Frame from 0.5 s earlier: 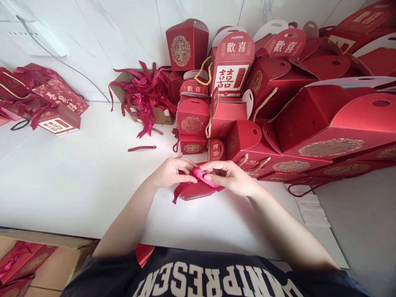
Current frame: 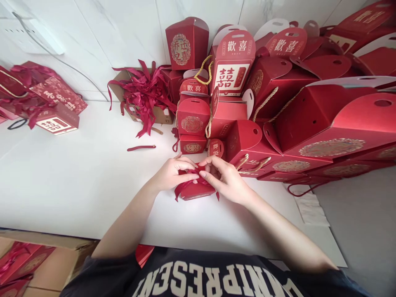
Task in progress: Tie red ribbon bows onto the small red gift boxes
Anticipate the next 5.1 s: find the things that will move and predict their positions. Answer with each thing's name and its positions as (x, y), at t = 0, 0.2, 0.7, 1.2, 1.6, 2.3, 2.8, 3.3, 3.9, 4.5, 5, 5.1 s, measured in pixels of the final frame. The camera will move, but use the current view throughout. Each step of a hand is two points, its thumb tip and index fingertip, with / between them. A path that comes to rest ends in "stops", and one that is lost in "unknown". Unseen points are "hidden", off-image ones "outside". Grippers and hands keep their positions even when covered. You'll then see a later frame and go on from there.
red satin ribbon: (198, 172) (198, 173) (196, 174) (194, 174) (196, 175) stops
left hand: (199, 176)/(198, 180) (199, 177)/(194, 178) (196, 173)/(192, 175) (199, 181)/(192, 175) (192, 179)/(196, 175) (190, 175)/(191, 181) (190, 176)/(186, 173) (186, 178)/(183, 183) (188, 183)/(186, 168) (169, 181)/(185, 180) (182, 176)/(185, 179) (184, 173)/(185, 179)
right hand: (202, 173)/(200, 168) (203, 170)/(201, 176) (202, 174)/(200, 175) (204, 179)/(197, 181) (204, 178)/(197, 181) (200, 175)/(194, 177) (202, 177)/(198, 178) (207, 175)/(205, 177) (209, 173)/(206, 167) (207, 191)/(208, 185) (212, 179)/(217, 182) (209, 182)/(213, 183)

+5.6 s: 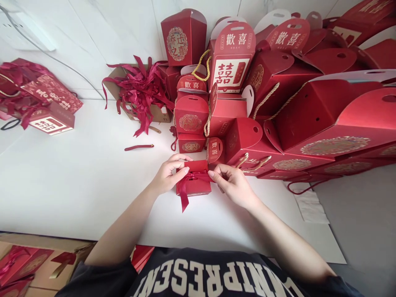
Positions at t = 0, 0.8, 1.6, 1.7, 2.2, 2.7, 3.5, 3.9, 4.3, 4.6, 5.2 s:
small red gift box with gold emblem: (194, 179) (190, 181) (193, 191) (193, 191) (193, 190) (192, 188) (194, 193) (193, 190) (194, 186) (190, 186) (188, 189)
red satin ribbon: (192, 176) (189, 180) (191, 189) (192, 189) (192, 187) (192, 186) (193, 188) (192, 189) (190, 189) (194, 188) (188, 188)
left hand: (187, 167)/(178, 177) (191, 188)/(180, 182) (189, 202)/(185, 192) (189, 201)/(187, 192) (189, 188)/(183, 190) (188, 178)/(176, 186) (198, 192)/(191, 190) (183, 186)/(182, 179) (182, 185)/(180, 188) (191, 184)/(174, 184) (183, 187)/(171, 190)
right hand: (209, 172)/(219, 183) (201, 178)/(200, 178) (203, 187)/(208, 196) (204, 187)/(209, 195) (207, 186)/(213, 193) (211, 185)/(216, 192) (192, 176)/(206, 183) (211, 176)/(205, 175) (185, 219)/(177, 214) (193, 221)/(182, 218) (209, 186)/(203, 177)

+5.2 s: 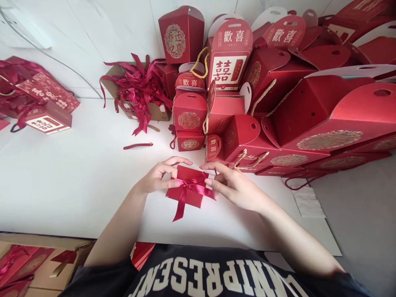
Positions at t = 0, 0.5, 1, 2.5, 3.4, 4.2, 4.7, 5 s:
small red gift box with gold emblem: (187, 186) (187, 184) (186, 183) (185, 184) (183, 184) (181, 184) stops
red satin ribbon: (187, 185) (186, 183) (185, 182) (183, 183) (182, 182) (182, 181) (178, 182) (175, 185)
left hand: (182, 184)/(171, 187) (184, 190)/(173, 186) (181, 190)/(168, 183) (180, 176)/(172, 178) (179, 174)/(168, 180) (178, 183)/(177, 166) (162, 183)/(161, 170) (171, 176)/(167, 179)
right hand: (208, 182)/(202, 173) (200, 181)/(208, 187) (201, 181)/(208, 186) (213, 200)/(215, 205) (214, 212)/(217, 213) (205, 182)/(200, 181) (184, 170)/(180, 174) (180, 183)/(181, 181)

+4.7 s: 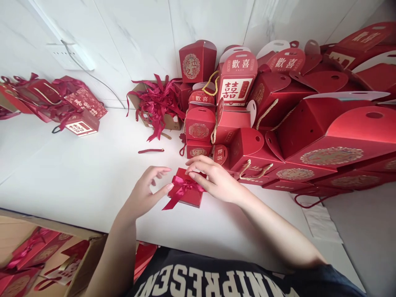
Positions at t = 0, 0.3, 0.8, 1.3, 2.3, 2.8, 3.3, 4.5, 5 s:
small red gift box with gold emblem: (187, 188) (186, 187) (186, 187) (187, 187) (185, 187) (175, 185) (69, 129) stops
red satin ribbon: (186, 185) (181, 187) (183, 184) (185, 182) (183, 185) (174, 186) (56, 118) stops
left hand: (171, 184)/(170, 173) (179, 179)/(176, 182) (180, 178)/(173, 185) (179, 176)/(170, 186) (166, 170)/(165, 165) (178, 199)/(161, 165) (102, 157)/(57, 164) (156, 157)/(158, 149) (163, 144)/(160, 137)
right hand: (191, 173)/(188, 177) (187, 186)/(188, 185) (187, 186)/(189, 186) (206, 183)/(202, 174) (208, 188)/(207, 194) (198, 209)/(192, 206) (198, 210)/(191, 204) (197, 207)/(191, 209) (196, 204)/(189, 205)

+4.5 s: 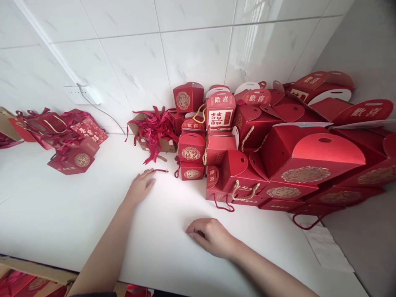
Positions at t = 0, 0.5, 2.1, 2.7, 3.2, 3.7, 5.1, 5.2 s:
small red gift box with gold emblem: (311, 153) (311, 153) hidden (185, 207) (187, 203) stops
red satin ribbon: hidden hidden hidden (155, 130) (153, 124) (206, 165) (296, 194) (260, 188)
left hand: (154, 179)/(156, 171) (161, 166)/(159, 159) (159, 164)/(157, 157) (165, 141)/(168, 134) (153, 117)/(151, 111) (201, 180)/(195, 154) (190, 224)/(181, 207) (187, 219)/(178, 204)

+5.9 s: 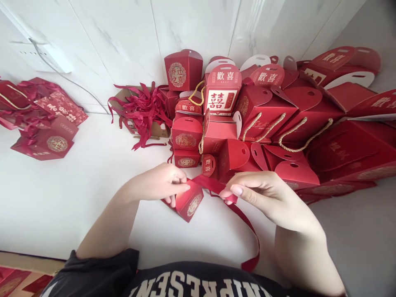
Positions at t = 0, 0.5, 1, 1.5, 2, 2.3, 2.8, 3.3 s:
small red gift box with gold emblem: (186, 200) (184, 196) (183, 197) (182, 196) (181, 195) (174, 194) (176, 192) (172, 192)
red satin ribbon: (228, 198) (221, 202) (220, 202) (218, 202) (209, 209) (198, 204) (200, 204) (205, 208)
left hand: (191, 190)/(180, 198) (189, 185)/(186, 197) (186, 189)/(193, 192) (185, 192)/(194, 193) (183, 190)/(178, 194) (173, 180)/(171, 187) (173, 193)/(170, 183) (156, 182)/(171, 171)
right hand: (230, 188)/(223, 201) (214, 195)/(217, 212) (212, 194)/(215, 210) (210, 195)/(219, 214) (209, 203)/(215, 218) (186, 191)/(184, 199) (181, 168)/(179, 167) (172, 180)/(166, 184)

